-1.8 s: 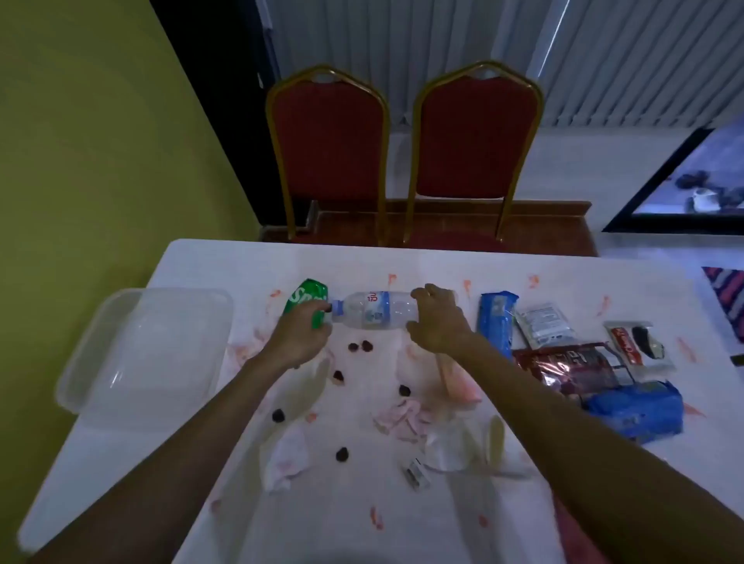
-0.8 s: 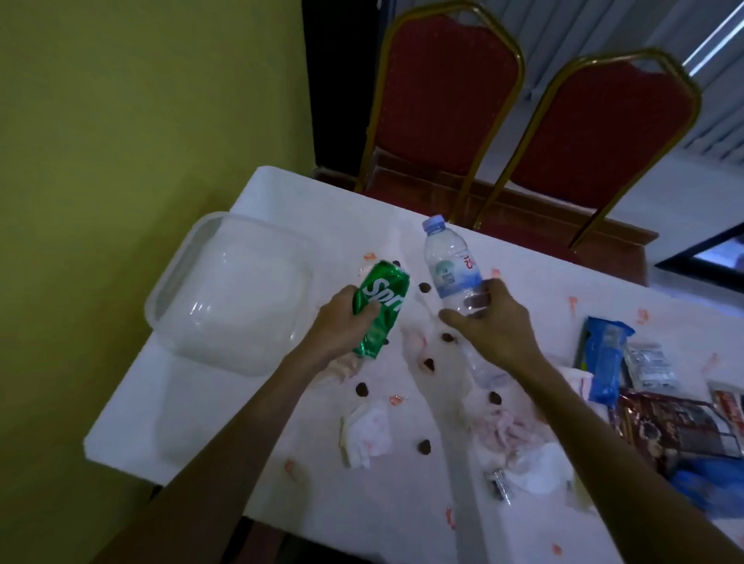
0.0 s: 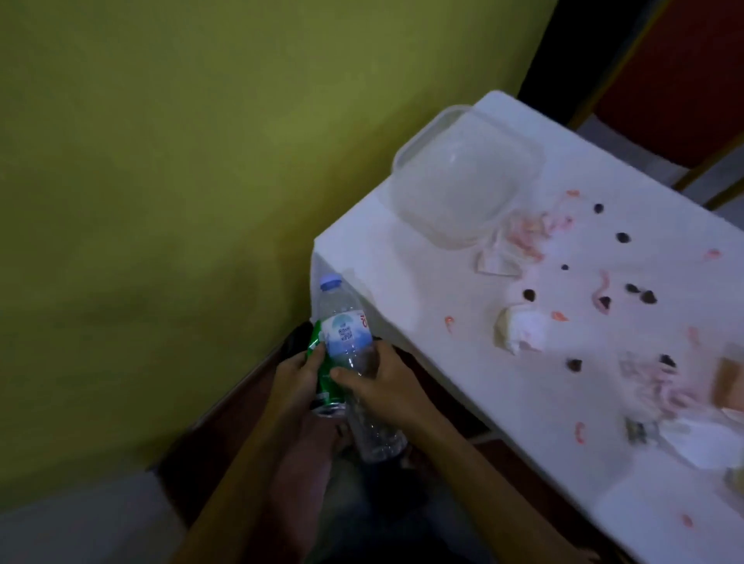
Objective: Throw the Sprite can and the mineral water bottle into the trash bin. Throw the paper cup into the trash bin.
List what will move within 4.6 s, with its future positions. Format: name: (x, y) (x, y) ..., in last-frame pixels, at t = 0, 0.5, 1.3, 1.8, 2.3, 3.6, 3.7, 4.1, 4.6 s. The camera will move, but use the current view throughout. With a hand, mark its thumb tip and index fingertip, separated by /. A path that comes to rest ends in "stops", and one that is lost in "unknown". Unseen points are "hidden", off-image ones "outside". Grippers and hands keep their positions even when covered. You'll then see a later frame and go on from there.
green Sprite can: (323, 372) (284, 412) (291, 358) hidden hidden hidden hidden hidden hidden
clear water bottle: (357, 365) (300, 395) hidden hidden hidden hidden hidden hidden hidden
pink-stained paper cup: (730, 385) (730, 385) (730, 385) (730, 385) (730, 385) outside outside outside (569, 329)
white paper cup: outside outside outside outside outside outside outside outside (630, 358)
left hand: (322, 346)/(336, 354) (281, 387)/(284, 397) (294, 373)/(295, 379) (293, 351)/(300, 344) (423, 313)/(436, 311) outside outside outside (610, 348)/(564, 309)
right hand: (331, 373)/(354, 356) (282, 399)/(296, 399) (325, 381)/(327, 375) (329, 360)/(329, 355) (457, 336)/(452, 320) (738, 501)/outside (730, 502)/outside outside (608, 344)/(611, 350)

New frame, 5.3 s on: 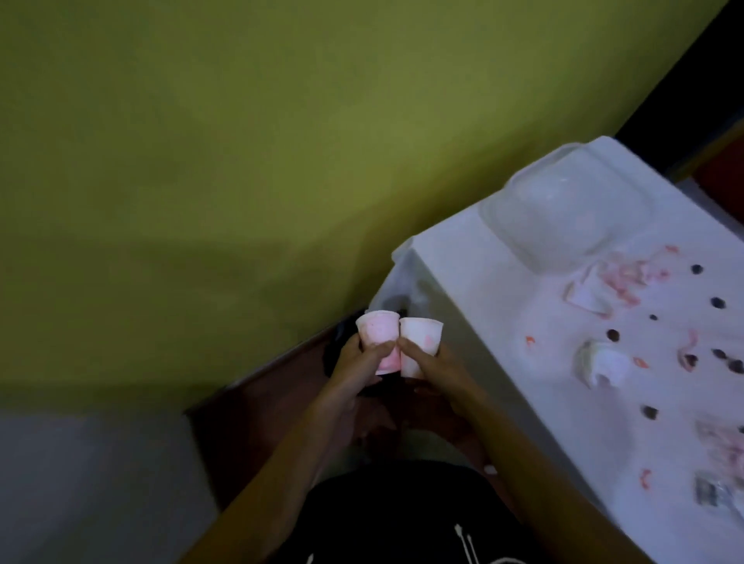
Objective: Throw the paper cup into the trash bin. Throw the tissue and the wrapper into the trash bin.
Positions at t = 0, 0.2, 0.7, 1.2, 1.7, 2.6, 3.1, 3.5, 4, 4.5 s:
pink-stained paper cup: (380, 338) (359, 352) (357, 370) (361, 358) (361, 358) (361, 358) (361, 358) (361, 358) (361, 358) hidden
white paper cup: (420, 343) (395, 343) (383, 350) hidden hidden hidden hidden hidden hidden hidden
crumpled white tissue wad: (606, 364) (606, 364) (606, 364) (606, 364) (606, 364) (606, 364) (606, 364) (600, 385) (602, 400) (710, 469)
white and pink tissues with small wrapper: (725, 463) (725, 463) (725, 463) (725, 463) (725, 463) (725, 463) (725, 463) (736, 467) (706, 462) hidden
left hand: (393, 344)/(380, 334) (374, 345)/(358, 348) (365, 356)/(355, 365) (372, 351)/(373, 350) (423, 318)/(425, 311) (550, 373)/(558, 370) (613, 374)/(610, 345) (606, 383)/(612, 375) (610, 398)/(620, 385) (721, 461)/outside
right hand: (396, 338)/(409, 337) (379, 343)/(389, 340) (373, 355)/(388, 352) (389, 354)/(405, 337) (436, 317)/(451, 306) (625, 395)/(626, 387) (686, 421)/(677, 412) outside outside (723, 498)/(743, 503)

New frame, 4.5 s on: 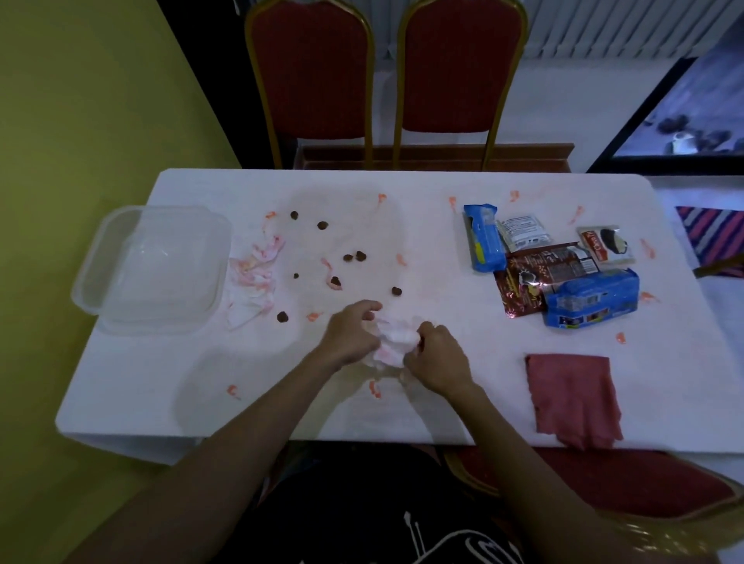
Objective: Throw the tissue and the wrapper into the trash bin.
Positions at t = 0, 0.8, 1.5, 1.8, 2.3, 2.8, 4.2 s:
crumpled white tissue wad: (392, 342) (360, 304) (257, 280) (272, 290) (264, 286) (259, 282) (264, 280)
long red-stained tissue: (253, 281) (253, 281) (253, 281) (267, 257) (271, 254) (270, 251) (269, 239)
left hand: (375, 344)/(378, 306) (351, 299)/(362, 294) (244, 272)/(239, 282) (260, 284)/(259, 279) (247, 272)/(242, 267) (243, 263)/(238, 257) (252, 266)/(238, 266)
right hand: (405, 356)/(416, 345) (351, 287)/(361, 298) (324, 276)/(328, 271) (327, 281)/(333, 275) (336, 272)/(340, 269) (351, 268)/(349, 270) (311, 258)/(306, 252)

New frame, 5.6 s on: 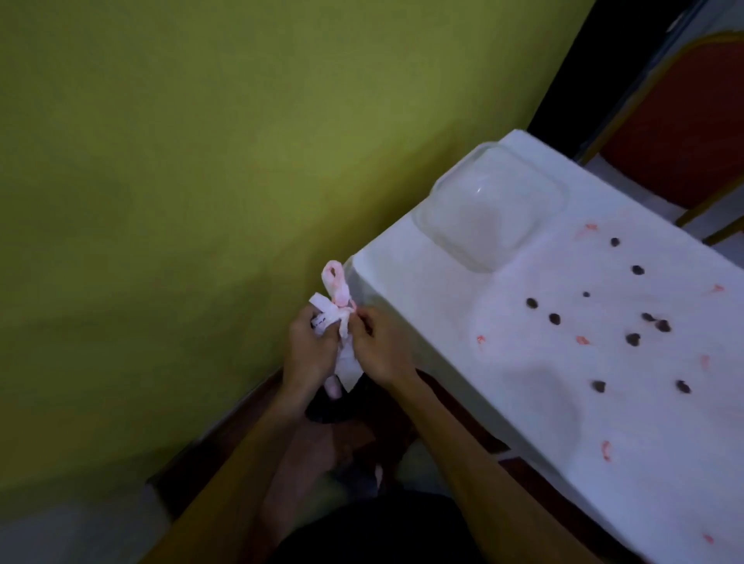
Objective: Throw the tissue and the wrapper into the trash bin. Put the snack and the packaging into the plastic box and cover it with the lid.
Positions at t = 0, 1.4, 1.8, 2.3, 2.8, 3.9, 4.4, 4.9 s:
crumpled white tissue wad: (338, 321) (333, 383) stops
clear plastic box: (491, 206) (491, 206) (491, 206) (491, 206) (491, 206) (491, 206) (487, 205) (531, 208)
left hand: (339, 321)/(336, 323) (312, 371)/(310, 352) (336, 347)/(338, 326) (435, 330)/(442, 310) (561, 351)/(576, 334) (557, 290)/(561, 281) (469, 225)/(469, 234) (471, 242)/(463, 252)
right hand: (356, 315)/(351, 333) (334, 370)/(330, 364) (352, 339)/(346, 329) (462, 341)/(446, 319) (612, 384)/(590, 357) (613, 314)/(594, 303) (523, 238)/(519, 251) (577, 272)/(563, 267)

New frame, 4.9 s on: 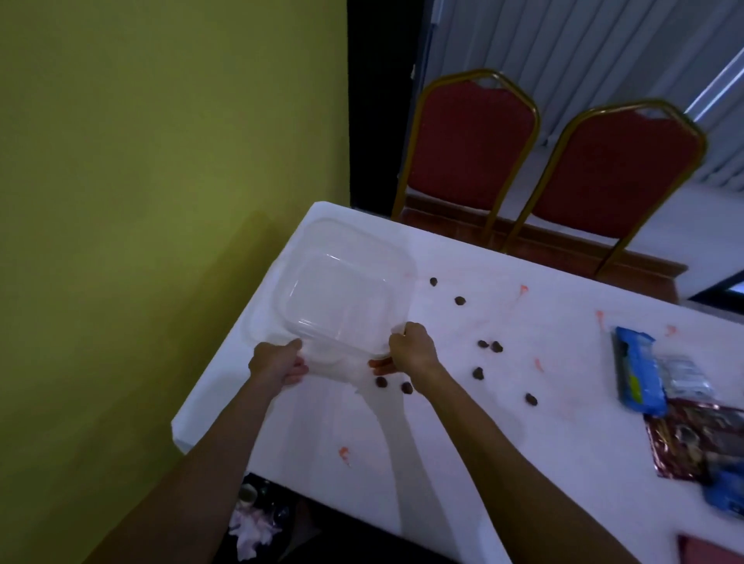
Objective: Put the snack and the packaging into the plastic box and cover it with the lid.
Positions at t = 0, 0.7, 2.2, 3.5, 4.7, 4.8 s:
clear plastic box: (345, 286) (426, 323) outside outside outside outside
large blue snack pack: (725, 491) (725, 491) (725, 491) outside outside outside
left hand: (302, 344)/(298, 357) (294, 358)/(290, 360) outside outside outside outside
right hand: (400, 346)/(390, 342) (483, 392)/(471, 385) outside outside outside outside

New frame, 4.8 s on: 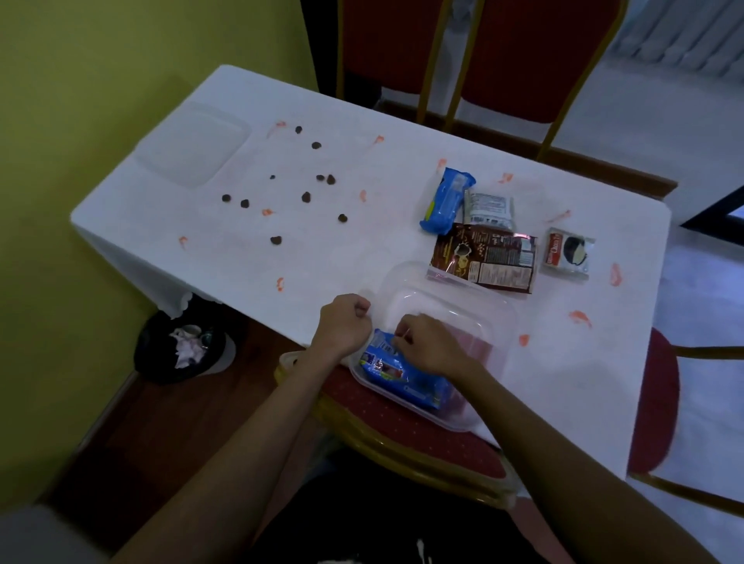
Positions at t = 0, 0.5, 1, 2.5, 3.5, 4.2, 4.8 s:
slim blue snack pack: (448, 200) (448, 200) (447, 201) (476, 356) (470, 358) stops
left hand: (364, 315)/(366, 306) (389, 284)/(386, 267) (412, 292)/(416, 273) (472, 354)/(469, 346) (470, 317)/(472, 293) (444, 243)/(452, 234) (441, 242)/(445, 237)
right hand: (393, 337)/(398, 340) (445, 215)/(448, 226) (445, 220)/(455, 216) (490, 358)/(514, 353) (505, 300)/(524, 302) (468, 220)/(489, 201) (502, 200)/(511, 199)

